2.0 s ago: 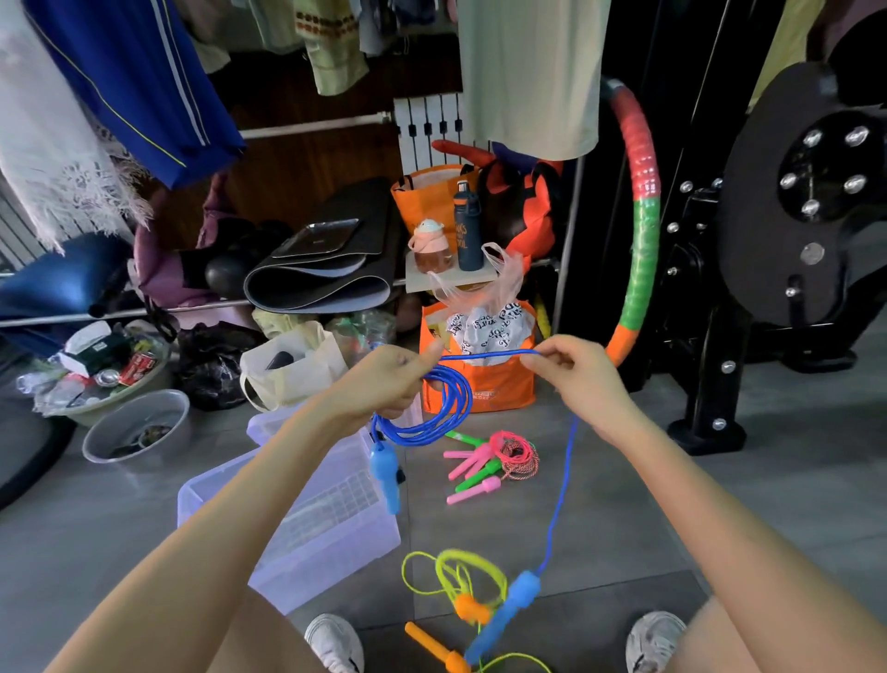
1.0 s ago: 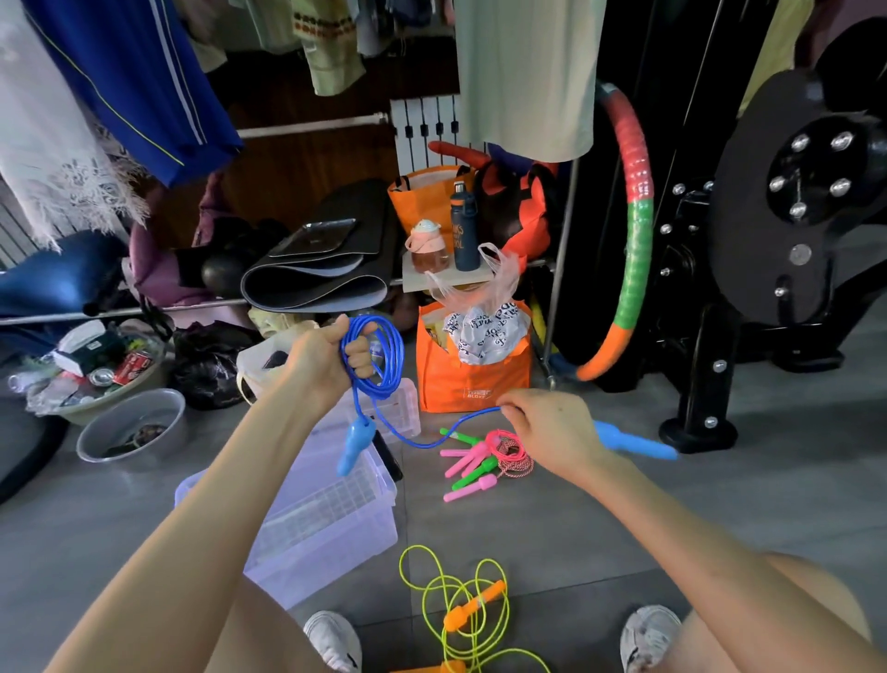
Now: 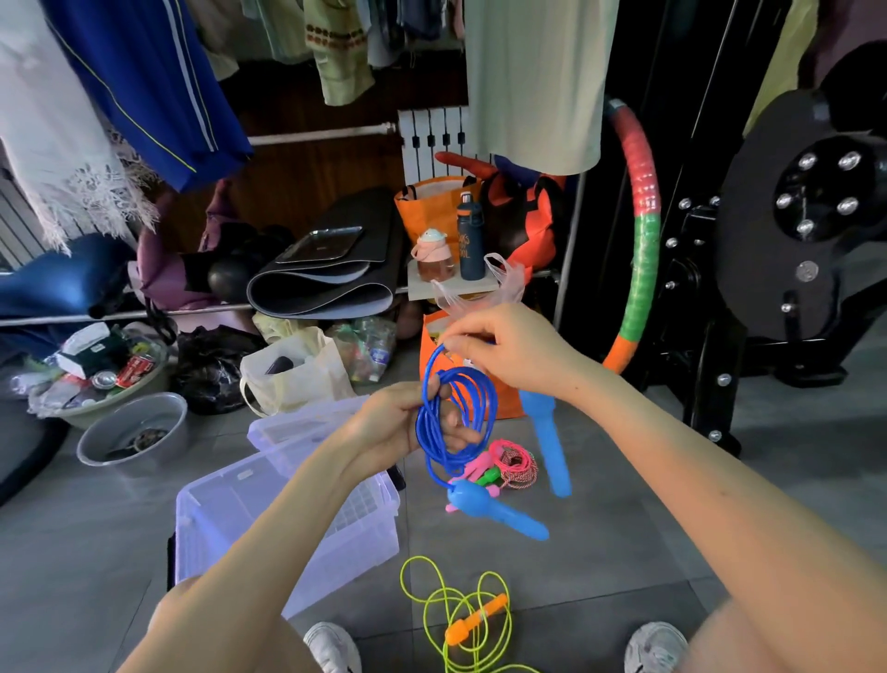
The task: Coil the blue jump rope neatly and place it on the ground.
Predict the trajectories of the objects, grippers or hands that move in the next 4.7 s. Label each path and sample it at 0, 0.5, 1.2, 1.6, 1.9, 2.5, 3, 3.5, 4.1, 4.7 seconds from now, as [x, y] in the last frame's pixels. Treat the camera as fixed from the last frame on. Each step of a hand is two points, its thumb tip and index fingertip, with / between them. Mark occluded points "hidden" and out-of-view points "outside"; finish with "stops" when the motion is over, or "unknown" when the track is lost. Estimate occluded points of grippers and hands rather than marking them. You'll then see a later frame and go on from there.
blue jump rope: [457, 420] [468, 428] [445, 436] [462, 454] [458, 458] [466, 417] [466, 394] [411, 432] [437, 455] [465, 451]
left hand: [443, 383]/[450, 402] [452, 387]/[460, 408] [435, 376]/[441, 406] [459, 391]/[450, 416] [460, 393]/[451, 422] [451, 353]/[448, 384] [448, 347]/[444, 373] [404, 384]/[392, 410] [422, 392]/[420, 423] [458, 379]/[449, 413]
right hand: [446, 338]/[437, 343] [454, 309]/[441, 313] [535, 381]/[561, 394] [526, 326]/[520, 338] [503, 354]/[487, 380] [476, 351]/[456, 384] [446, 394]/[452, 366] [514, 472]/[507, 470] [533, 511]/[511, 474] [463, 413]/[452, 407]

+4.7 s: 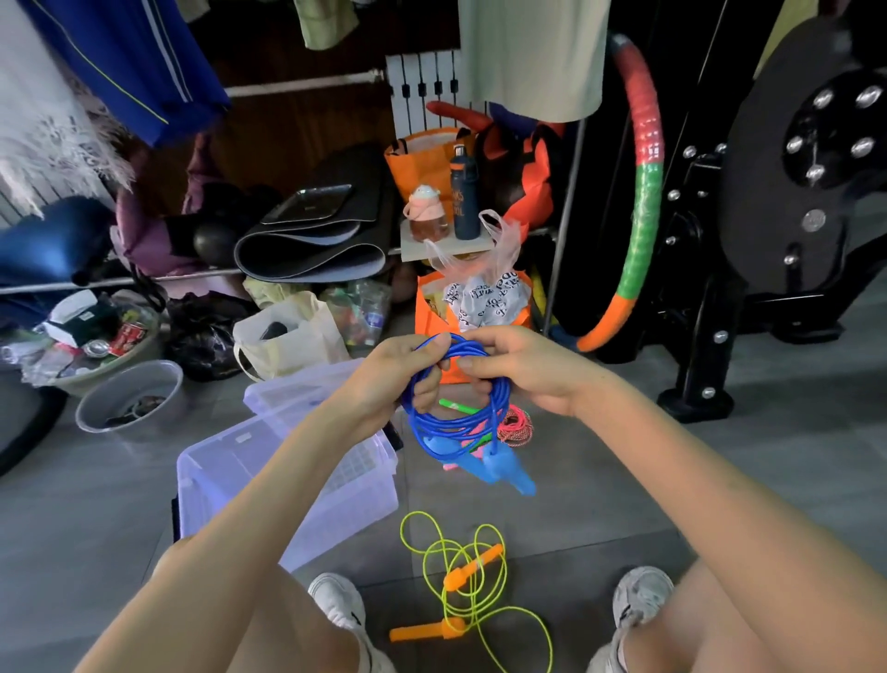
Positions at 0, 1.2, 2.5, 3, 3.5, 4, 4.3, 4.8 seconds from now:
blue jump rope: [457, 407] [501, 375] [470, 394] [476, 397] [500, 385] [509, 380] [488, 400] [498, 366]
left hand: [449, 334]/[440, 369] [403, 348]/[421, 354] [463, 388]/[419, 351] [465, 392]/[465, 368] [466, 389]/[460, 387] [428, 410]/[433, 418] [452, 430]/[473, 367] [500, 313]/[496, 333]
right hand: [455, 369]/[443, 363] [502, 325]/[496, 337] [469, 337]/[478, 354] [482, 337]/[481, 346] [502, 330]/[505, 341] [515, 338]/[505, 325] [464, 358]/[452, 359] [501, 319]/[492, 303]

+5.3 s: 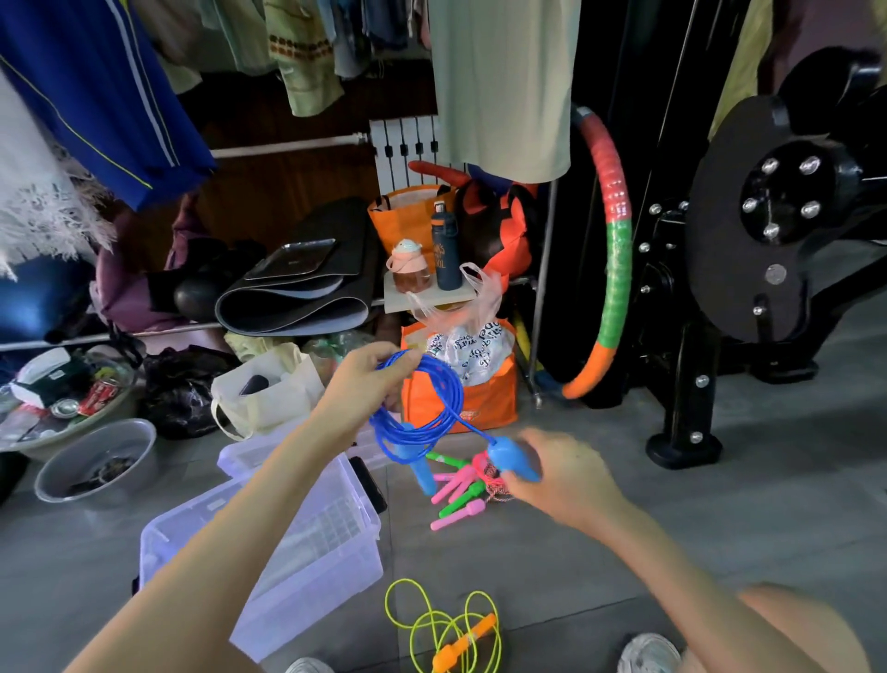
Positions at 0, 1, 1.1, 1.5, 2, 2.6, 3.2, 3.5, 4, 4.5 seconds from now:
blue jump rope: [423, 413] [475, 438] [474, 435] [466, 435] [464, 408] [451, 408] [423, 438] [453, 440] [470, 417] [507, 399]
left hand: [418, 352]/[405, 377] [460, 449]/[460, 445] [459, 451]/[461, 437] [444, 423]/[442, 424] [440, 388]/[438, 398] [434, 391]/[432, 402] [411, 379]/[403, 395] [472, 398]/[457, 403] [414, 337]/[449, 371] [471, 428]/[472, 431]
right hand: [510, 457]/[512, 448] [521, 369]/[500, 375] [520, 370]/[499, 377] [494, 378]/[462, 393] [460, 424]/[464, 393] [485, 441]/[475, 406] [523, 477]/[566, 497] [537, 509]/[512, 455] [473, 374]/[472, 390] [519, 347]/[522, 359]

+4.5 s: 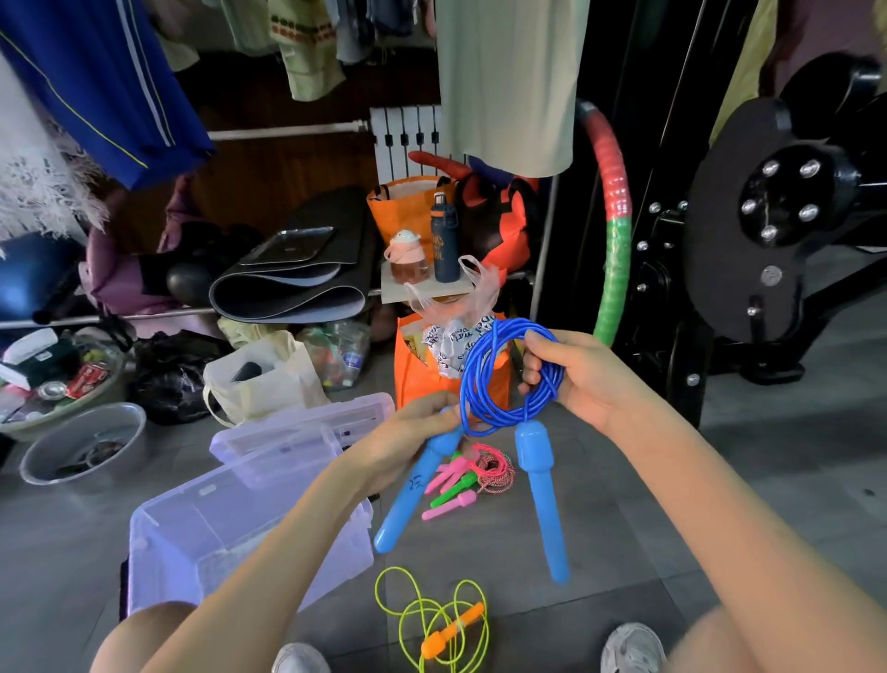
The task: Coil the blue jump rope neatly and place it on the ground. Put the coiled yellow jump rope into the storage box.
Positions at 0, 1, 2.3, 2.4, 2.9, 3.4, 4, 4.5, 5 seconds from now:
blue jump rope: [507, 389] [490, 430] [478, 504] stops
yellow jump rope with orange handles: [443, 629] [443, 629] [443, 629] [443, 629] [443, 629] [444, 662] [448, 590] [456, 514] [516, 430]
left hand: [471, 416]/[472, 420] [484, 508]/[477, 453] [448, 515]/[436, 489] [445, 515]/[432, 491] [437, 580]/[434, 585] outside [439, 537]/[434, 552] [349, 375]/[374, 404] [418, 393]/[427, 346]
right hand: [521, 337]/[524, 349] [533, 397]/[535, 403] [493, 493]/[497, 489] [494, 492]/[499, 488] [500, 577]/[498, 571] [474, 660]/[474, 655] [461, 577]/[451, 561] [501, 456]/[503, 471] [453, 146]/[447, 158]

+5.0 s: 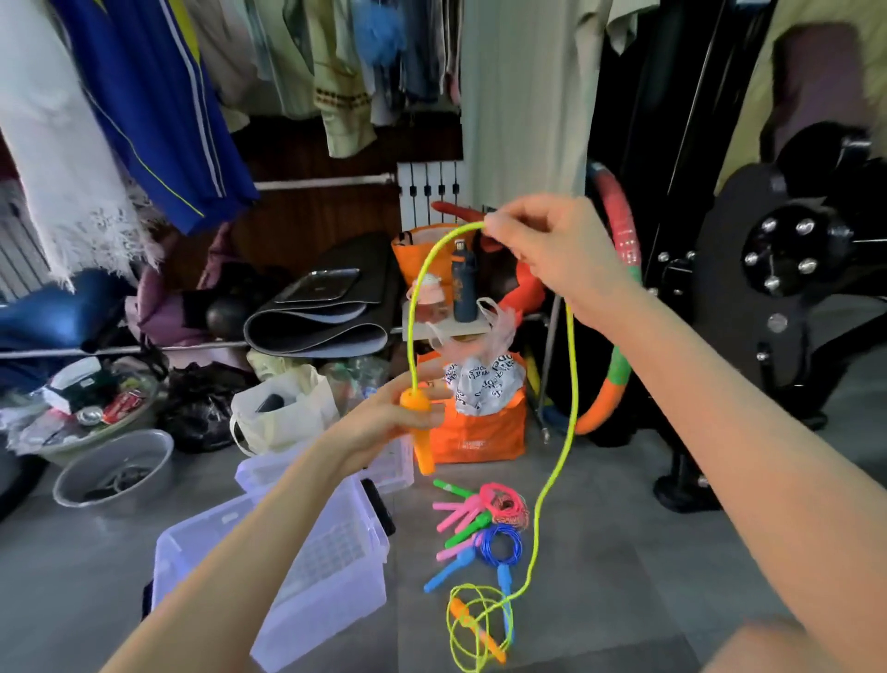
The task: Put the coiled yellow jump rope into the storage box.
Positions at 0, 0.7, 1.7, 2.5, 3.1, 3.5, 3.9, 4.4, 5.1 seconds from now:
yellow jump rope with orange handles: [534, 458] [505, 423] [458, 478] [444, 452] [409, 434] [386, 429] [371, 446] [381, 464] [389, 438]
left hand: [445, 422]/[452, 380] [374, 303]/[398, 311] [392, 363]/[416, 364] [427, 395]/[459, 397] [352, 373]/[381, 377] [357, 388]/[368, 400] [354, 381]/[369, 394] [369, 389]/[380, 400] [376, 377]/[388, 392]
right hand: [483, 217]/[478, 226] [530, 432]/[534, 442] [453, 414]/[453, 422] [458, 347]/[449, 347] [515, 467]/[521, 480] [512, 308]/[496, 305] [469, 497]/[447, 486] [398, 457]/[388, 459] [487, 461]/[484, 465]

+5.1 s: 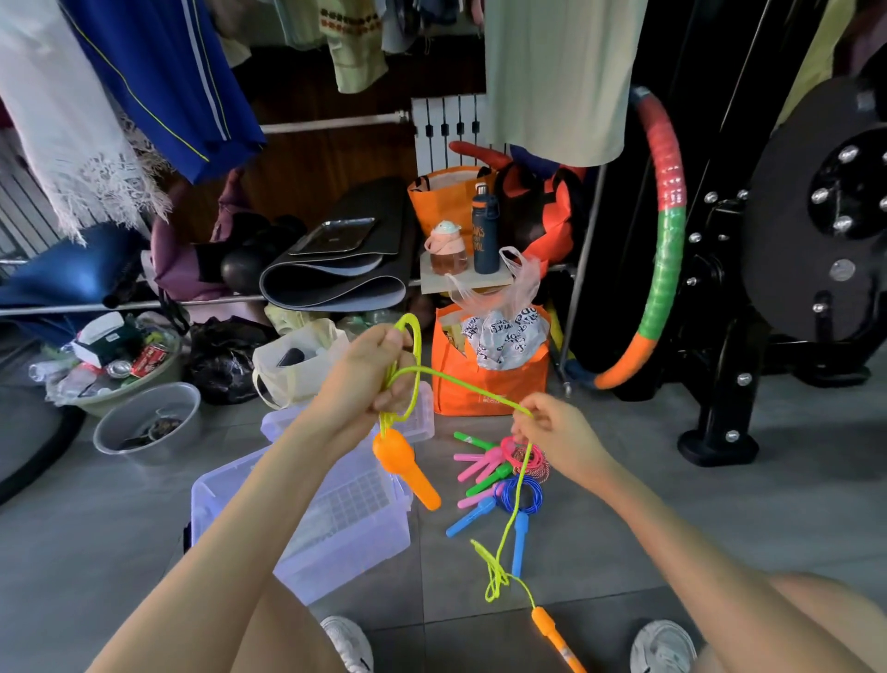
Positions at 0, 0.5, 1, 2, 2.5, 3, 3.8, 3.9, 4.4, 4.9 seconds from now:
yellow jump rope with orange handles: [413, 395] [386, 388] [410, 396] [407, 413] [444, 418] [438, 437] [392, 433] [387, 432] [381, 419] [441, 450]
left hand: [399, 332]/[413, 348] [372, 359]/[382, 368] [369, 359]/[411, 357] [398, 349]/[413, 364] [441, 354]/[439, 379] [428, 382]/[426, 401] [370, 383]/[413, 376] [357, 385]/[400, 374] [372, 369]/[388, 381] [451, 406]/[453, 430]
right hand: [516, 419]/[513, 423] [527, 301]/[517, 308] [546, 306]/[539, 310] [446, 436]/[456, 449] [504, 395]/[487, 375] [530, 348]/[522, 359] [515, 494]/[515, 508] [518, 495]/[516, 509] [510, 482]/[496, 474] [458, 396]/[453, 403]

